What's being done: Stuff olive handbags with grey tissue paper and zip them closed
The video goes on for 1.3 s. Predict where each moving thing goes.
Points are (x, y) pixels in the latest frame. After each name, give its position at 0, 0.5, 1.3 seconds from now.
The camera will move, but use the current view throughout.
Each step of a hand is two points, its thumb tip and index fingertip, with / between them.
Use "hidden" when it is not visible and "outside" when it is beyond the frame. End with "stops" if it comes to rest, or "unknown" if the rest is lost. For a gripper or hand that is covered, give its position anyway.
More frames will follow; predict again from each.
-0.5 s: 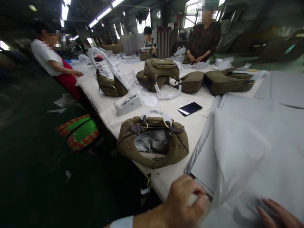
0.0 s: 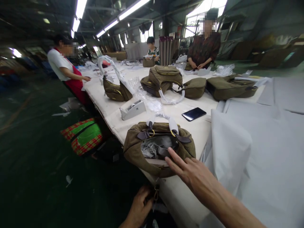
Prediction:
right hand: (184, 168)/(169, 161) (180, 161)/(177, 162) (181, 160)/(178, 160)

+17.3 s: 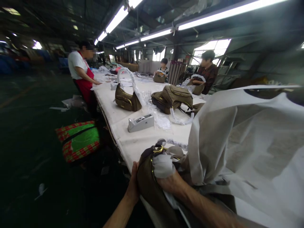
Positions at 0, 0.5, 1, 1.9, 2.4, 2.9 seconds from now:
olive handbag with wrapped handle: (164, 187) (167, 182) (168, 184) (176, 190) (178, 186) (183, 194)
grey tissue paper sheet: hidden (242, 135) (233, 137) (222, 139) (204, 138) (201, 146)
left hand: (136, 160)/(147, 157) (139, 155)/(148, 153) (141, 156)/(148, 153) (161, 159)/(158, 152) (158, 160)/(156, 150) (172, 193)/(183, 180)

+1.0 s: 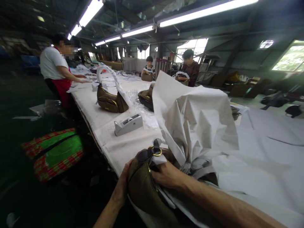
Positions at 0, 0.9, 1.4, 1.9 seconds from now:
olive handbag with wrapped handle: (159, 187) (167, 193) (167, 188) (173, 195)
grey tissue paper sheet: (215, 130) (206, 133) (190, 134) (188, 142)
left hand: (128, 162)/(137, 157) (149, 163)/(145, 155) (146, 165)/(142, 154) (163, 197)/(173, 180)

